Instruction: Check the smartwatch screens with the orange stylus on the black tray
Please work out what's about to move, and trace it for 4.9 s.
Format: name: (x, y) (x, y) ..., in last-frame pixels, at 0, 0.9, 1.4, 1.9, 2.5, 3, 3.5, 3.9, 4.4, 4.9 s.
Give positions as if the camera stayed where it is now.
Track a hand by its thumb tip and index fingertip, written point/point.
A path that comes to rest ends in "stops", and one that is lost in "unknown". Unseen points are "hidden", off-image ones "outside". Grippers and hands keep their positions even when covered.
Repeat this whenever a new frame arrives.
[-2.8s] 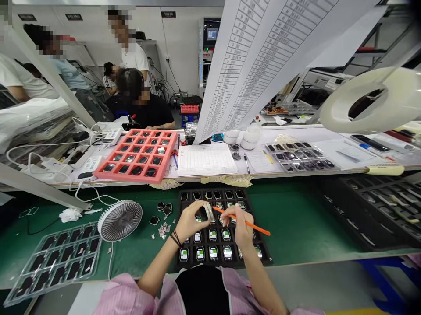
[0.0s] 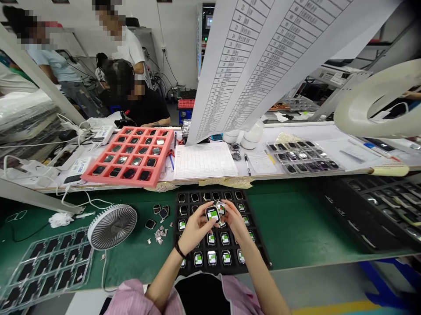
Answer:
square smartwatch body: (212, 214) (216, 230) (212, 233) (213, 233) (209, 227) (209, 227) (210, 229) (209, 230) (210, 240) (209, 231)
square smartwatch body: (220, 208) (233, 223) (230, 225) (231, 228) (230, 222) (230, 224) (230, 223) (231, 225) (232, 232) (229, 226)
left hand: (216, 219)/(214, 203) (215, 225)/(215, 210) (214, 227)/(214, 212) (211, 226)/(212, 210) (213, 228)/(209, 206) (216, 231)/(209, 206) (213, 228)/(210, 207) (215, 232)/(209, 208) (210, 225)/(214, 220) (211, 228)/(210, 211)
right hand: (225, 204)/(221, 202) (240, 221)/(235, 213) (236, 226)/(233, 216) (239, 224)/(233, 217) (233, 229)/(232, 213) (231, 228)/(231, 215) (230, 229)/(231, 214) (233, 227)/(232, 215) (231, 223)/(230, 222) (230, 227)/(229, 218)

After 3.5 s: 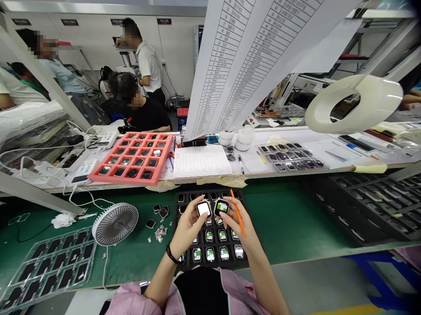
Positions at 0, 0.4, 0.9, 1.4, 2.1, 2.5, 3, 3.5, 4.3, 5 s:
square smartwatch body: (204, 209) (204, 210) (204, 218) (203, 212) (201, 208) (202, 216) (200, 211) (202, 210) (201, 208) (199, 212)
left hand: (207, 210)/(205, 196) (209, 214)/(205, 197) (205, 209)/(209, 207) (206, 211)/(205, 200) (205, 211)/(201, 195) (203, 209)/(206, 206) (207, 212)/(204, 201) (200, 207)/(202, 197) (201, 207)/(200, 195) (200, 205)/(203, 201)

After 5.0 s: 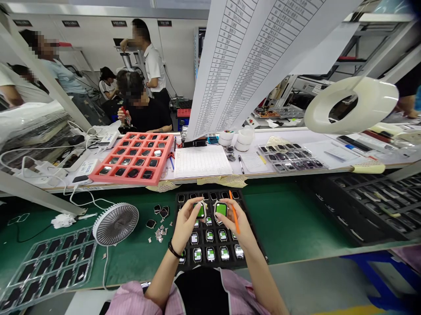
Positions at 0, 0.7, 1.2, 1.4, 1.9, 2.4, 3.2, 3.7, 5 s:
orange stylus: (235, 213) (236, 213) (227, 216) (232, 217) (233, 221) (229, 216) (259, 239) (253, 235) (233, 214)
square smartwatch body: (200, 211) (205, 210) (211, 214) (210, 218) (213, 221) (213, 220) (211, 218) (209, 217) (207, 214)
left hand: (201, 204)/(204, 200) (212, 220)/(206, 196) (211, 220)/(218, 203) (212, 221)/(219, 206) (213, 225)/(220, 210) (212, 224)/(220, 209) (211, 224)/(215, 206) (210, 223)/(214, 204) (220, 222)/(216, 202)
right hand: (217, 213)/(220, 203) (224, 205)/(220, 205) (217, 211)/(214, 199) (219, 213)/(215, 200) (218, 220)/(212, 204) (218, 216)/(214, 199) (257, 222)/(230, 231) (251, 219)/(225, 231) (218, 210)/(229, 216)

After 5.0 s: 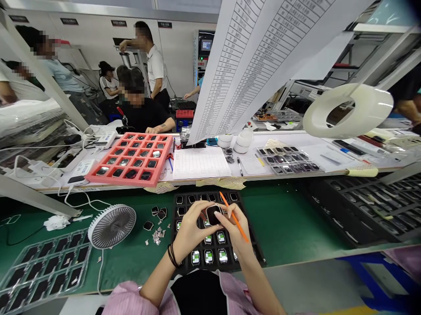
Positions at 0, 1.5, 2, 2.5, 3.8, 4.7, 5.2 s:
orange stylus: (234, 217) (242, 199) (240, 202) (241, 201) (248, 210) (243, 209) (243, 210)
square smartwatch body: (208, 217) (205, 207) (205, 207) (205, 207) hidden hidden hidden
square smartwatch body: (225, 208) (225, 208) (227, 205) (221, 198) (218, 210) stops
square smartwatch body: (236, 207) (236, 207) (237, 205) (232, 199) (234, 211) (233, 211) (236, 214)
left hand: (221, 224)/(216, 205) (219, 210)/(220, 206) (229, 205)/(227, 201) (223, 202)/(220, 196) (219, 206)/(220, 202) (223, 211)/(221, 205) (219, 207)/(221, 205)
right hand: (219, 212)/(230, 219) (235, 200)/(233, 202) (233, 200)/(234, 197) (232, 199)/(232, 195) (235, 209)/(234, 204) (230, 210)/(233, 205) (233, 207)/(235, 207)

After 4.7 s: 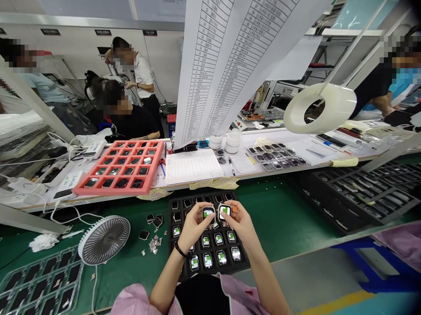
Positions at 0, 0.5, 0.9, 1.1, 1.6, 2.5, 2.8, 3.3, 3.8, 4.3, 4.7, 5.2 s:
left hand: (214, 213)/(213, 207) (210, 210)/(213, 207) (209, 209)/(210, 203) (211, 210)/(209, 202) (208, 209)/(211, 206) (207, 209)/(210, 204) (210, 210)/(210, 204) (205, 208)/(209, 205) (207, 210)/(209, 204) (209, 213)/(209, 202) (206, 209)/(207, 205) (213, 217)/(210, 206)

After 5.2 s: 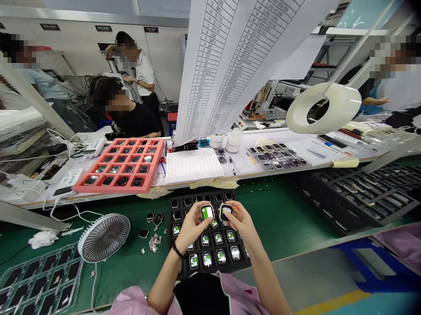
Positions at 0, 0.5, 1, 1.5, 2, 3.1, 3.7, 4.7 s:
orange stylus: hidden hidden hidden hidden (234, 209) (233, 210) (233, 210) (226, 223)
square smartwatch body: (207, 213) (202, 215) (204, 212) (203, 211) (203, 210) (203, 212) (210, 218) (213, 227)
square smartwatch body: (226, 212) (226, 212) (226, 213) (226, 213) (223, 211) (223, 212) (222, 216) (219, 225)
left hand: (214, 216)/(210, 205) (205, 206)/(206, 208) (207, 208)/(207, 204) (210, 212)/(207, 204) (210, 213)/(206, 202) (207, 210)/(207, 204) (217, 226)/(214, 207) (213, 229)/(221, 213)
right hand: (226, 210)/(226, 205) (225, 211)/(226, 206) (226, 211)/(225, 206) (226, 211)/(226, 206) (227, 210)/(224, 203) (225, 211)/(223, 204) (226, 209)/(222, 206) (220, 223)/(211, 213)

